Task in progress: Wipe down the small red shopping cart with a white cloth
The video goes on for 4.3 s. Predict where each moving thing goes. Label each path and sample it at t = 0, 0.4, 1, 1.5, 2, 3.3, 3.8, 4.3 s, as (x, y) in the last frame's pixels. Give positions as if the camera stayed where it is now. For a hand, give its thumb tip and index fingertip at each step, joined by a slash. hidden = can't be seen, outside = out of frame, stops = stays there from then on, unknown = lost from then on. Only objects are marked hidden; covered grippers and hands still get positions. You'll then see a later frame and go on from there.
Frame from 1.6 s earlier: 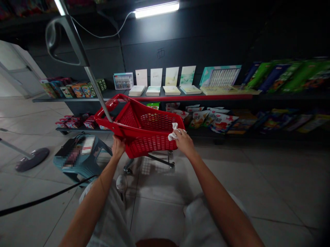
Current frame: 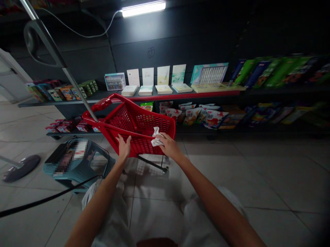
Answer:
white cloth: (157, 138) (154, 141) (151, 147) (157, 151) (171, 133) (169, 130) (154, 143) (175, 130)
left hand: (129, 136)/(119, 135) (139, 138)/(126, 135) (141, 139)/(122, 135) (139, 137)/(121, 134) (137, 137)/(122, 133) (154, 155)/(150, 148) stops
right hand: (161, 144)/(154, 137) (159, 146)/(151, 139) (156, 153)/(148, 146) (163, 154)/(154, 150) (180, 139)/(172, 133) (174, 136)/(169, 131) (160, 148)/(154, 142) (174, 137)/(175, 135)

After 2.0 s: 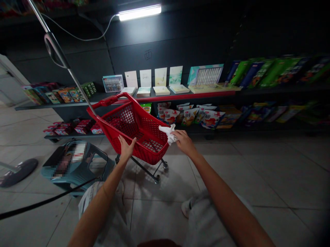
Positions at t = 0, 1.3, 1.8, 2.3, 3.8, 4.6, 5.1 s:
white cloth: (169, 133) (167, 130) (152, 144) (173, 131) (166, 154) (171, 148) (167, 154)
left hand: (136, 138)/(120, 135) (153, 156)/(149, 149) (150, 156)/(147, 150) (152, 154)/(149, 149) (155, 152)/(153, 148) stops
right hand: (178, 140)/(170, 134) (172, 136)/(167, 131) (158, 149)/(153, 143) (172, 138)/(173, 136) (164, 151)/(164, 151) (167, 147)/(166, 149) (165, 145)/(165, 146)

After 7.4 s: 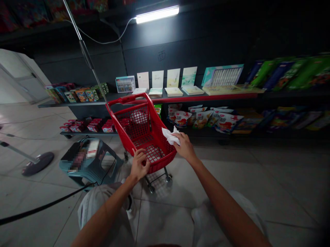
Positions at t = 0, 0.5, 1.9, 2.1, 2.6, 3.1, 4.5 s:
small red shopping cart: (144, 136) (146, 137) (170, 144) (170, 143) (169, 144) (169, 145) (164, 143)
white cloth: (171, 136) (168, 134) (188, 120) (188, 116) (188, 122) (186, 139) (176, 137)
left hand: (147, 160)/(146, 165) (141, 165)/(140, 169) (157, 168)/(152, 178) (156, 167)/(150, 176) (155, 168)/(152, 177) (155, 168)/(153, 176) (148, 137)/(143, 123)
right hand: (175, 143)/(171, 135) (171, 140)/(167, 134) (190, 124)/(188, 118) (189, 120)/(189, 114) (189, 126)/(188, 121) (188, 144)/(185, 139) (181, 142)/(175, 137)

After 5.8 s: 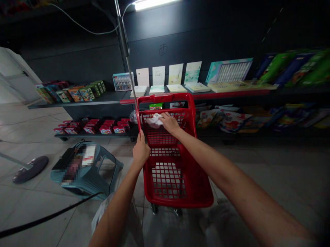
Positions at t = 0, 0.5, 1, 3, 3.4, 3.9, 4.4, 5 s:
white cloth: (155, 121) (165, 125) (166, 124) hidden hidden hidden (176, 189) (174, 195)
right hand: (162, 122)/(158, 122) (168, 130)/(169, 123) (168, 119)/(168, 117) unknown

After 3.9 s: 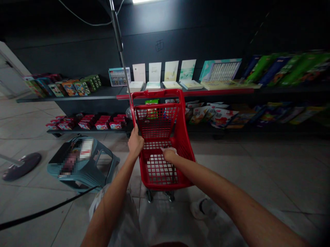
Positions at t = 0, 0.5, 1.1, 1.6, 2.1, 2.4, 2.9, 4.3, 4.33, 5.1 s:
small red shopping cart: (161, 143) (159, 143) (159, 143) (158, 142) (160, 139) (161, 139) (161, 139) (163, 138) (163, 139) (175, 132)
white cloth: hidden (170, 177) (168, 181) (163, 178) (168, 159) (176, 162) (178, 161) (170, 144) (170, 144) (174, 139)
left hand: (140, 136)/(137, 122) (138, 136)/(136, 123) (138, 135)/(134, 122) (137, 133)/(133, 122) (153, 147)/(155, 143) (171, 168)/(170, 170) (177, 178)/(172, 180) (164, 185)/(156, 182) (163, 184)/(155, 181) (154, 164)/(147, 166)

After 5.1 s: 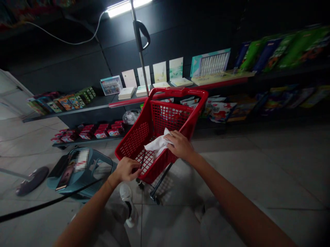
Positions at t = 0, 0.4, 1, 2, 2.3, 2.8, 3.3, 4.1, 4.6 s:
small red shopping cart: (160, 136) (167, 133) (167, 132) (161, 132) stops
white cloth: (159, 143) (159, 141) (160, 142) (169, 130) (169, 130) (185, 114) (198, 118) (185, 124) (179, 128)
left hand: (141, 170)/(134, 173) (141, 160)/(136, 166) (148, 163)/(144, 166) (146, 162)/(141, 166) (145, 161)/(140, 165) (146, 160)/(139, 166) (146, 162)/(138, 167) stops
right hand: (168, 142)/(164, 141) (170, 142)/(164, 129) (169, 142)/(162, 131) (172, 136)/(172, 130) (173, 133)/(170, 126) (192, 120)/(191, 116) (194, 124)/(194, 120) (183, 127)/(190, 118) (176, 132)/(180, 122)

